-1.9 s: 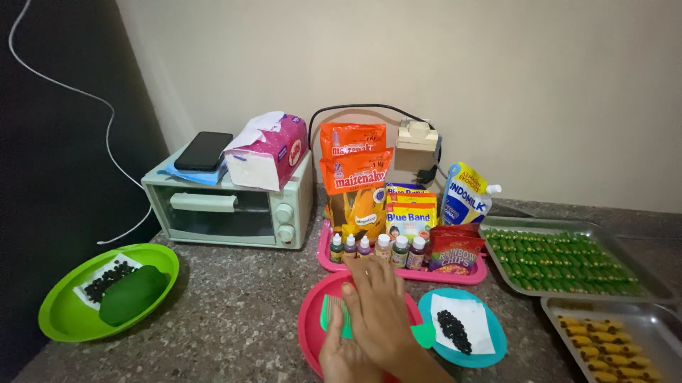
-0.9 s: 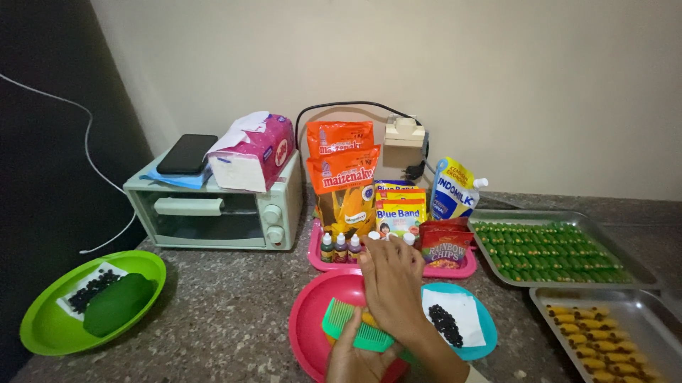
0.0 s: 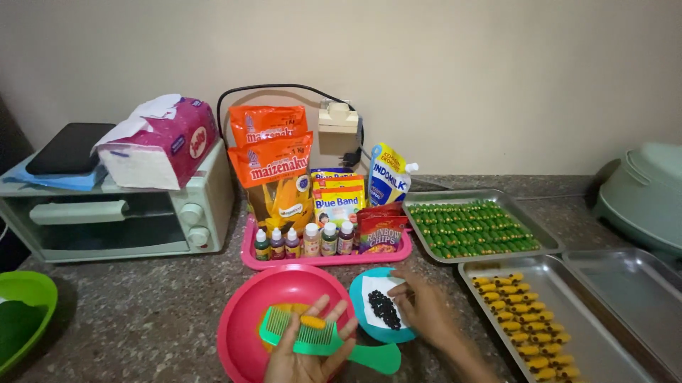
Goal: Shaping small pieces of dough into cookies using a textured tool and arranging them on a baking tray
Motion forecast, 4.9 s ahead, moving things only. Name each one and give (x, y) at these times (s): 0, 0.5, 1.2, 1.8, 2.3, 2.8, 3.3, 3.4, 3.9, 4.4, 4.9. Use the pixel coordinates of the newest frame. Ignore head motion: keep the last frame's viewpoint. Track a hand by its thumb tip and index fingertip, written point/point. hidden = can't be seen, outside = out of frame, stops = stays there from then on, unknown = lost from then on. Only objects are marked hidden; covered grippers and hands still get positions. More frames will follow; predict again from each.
right hand: (402, 299)/(391, 274) (401, 302)/(385, 278) (397, 295)/(391, 271) (406, 306)/(389, 283) (336, 312)/(342, 282) (331, 323)/(336, 285) (343, 309)/(346, 271) (369, 288)/(372, 255) (394, 295)/(386, 269) stops

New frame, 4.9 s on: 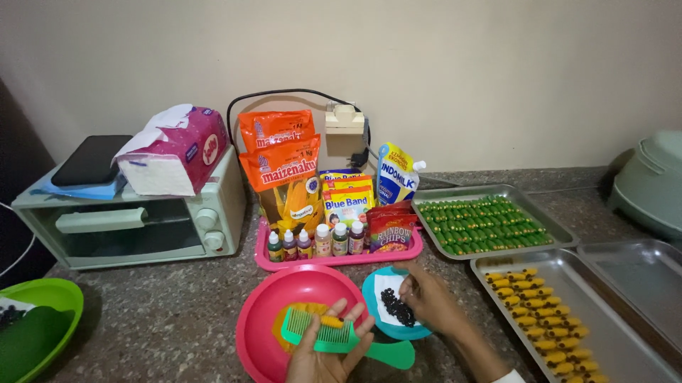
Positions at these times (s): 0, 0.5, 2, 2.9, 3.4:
yellow dough cookie roll: (331, 321) (332, 322) (335, 320) (333, 321) (346, 325)
left hand: (317, 313)/(344, 304) (319, 314)/(344, 304) (316, 310)/(349, 300) (307, 307)/(346, 296) (302, 306)/(353, 296)
right hand: (404, 295)/(394, 270) (377, 299)/(376, 267) (344, 317)/(343, 269) (337, 311)/(320, 276) (350, 316)/(316, 280)

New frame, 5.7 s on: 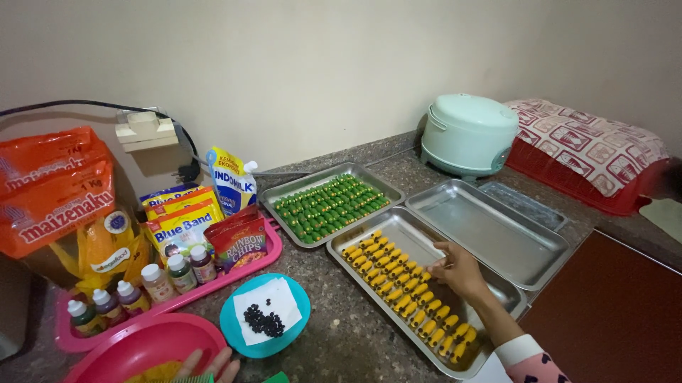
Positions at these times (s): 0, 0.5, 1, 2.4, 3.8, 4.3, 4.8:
green plastic comb: hidden (208, 382) (207, 380) outside outside outside outside
right hand: (429, 269)/(433, 245) (427, 269)/(434, 246) (438, 261)/(440, 241) (180, 376)/(141, 367) (211, 364)/outside outside outside

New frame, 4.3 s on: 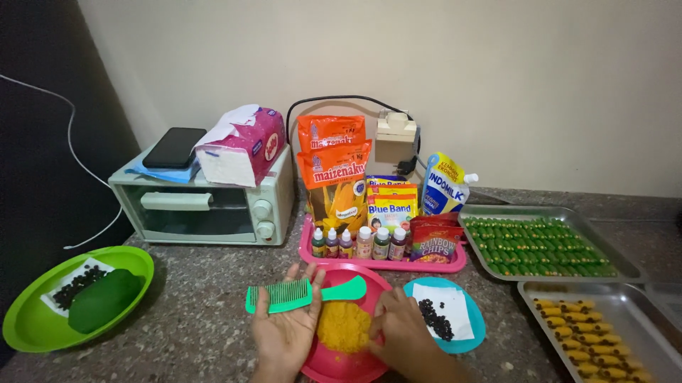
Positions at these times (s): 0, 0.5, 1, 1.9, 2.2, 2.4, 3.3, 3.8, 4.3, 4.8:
green plastic comb: (305, 295) (306, 297) (313, 306) (305, 297) (306, 297) (307, 297) (319, 301) (325, 304) (348, 311) (316, 299)
small yellow dough lump: hidden hidden (297, 341) (290, 329) (290, 329) (291, 330) (303, 333) (305, 339) hidden hidden
left hand: (263, 286)/(295, 266) (263, 286)/(297, 266) (277, 289)/(314, 273) (263, 289)/(295, 267) (264, 289)/(296, 267) (265, 288)/(297, 269) (278, 286)/(312, 267) (287, 287)/(322, 272) (308, 323)/(339, 269) (282, 288)/(313, 262)
right hand: (368, 345)/(376, 345) (374, 341)/(377, 342) (307, 339)/(320, 346) (374, 326)/(364, 310) (371, 332)/(366, 319) (372, 337)/(369, 331) (354, 336)/(338, 322) (315, 349)/(317, 346) (281, 283)/(283, 262) (304, 296)/(313, 243)

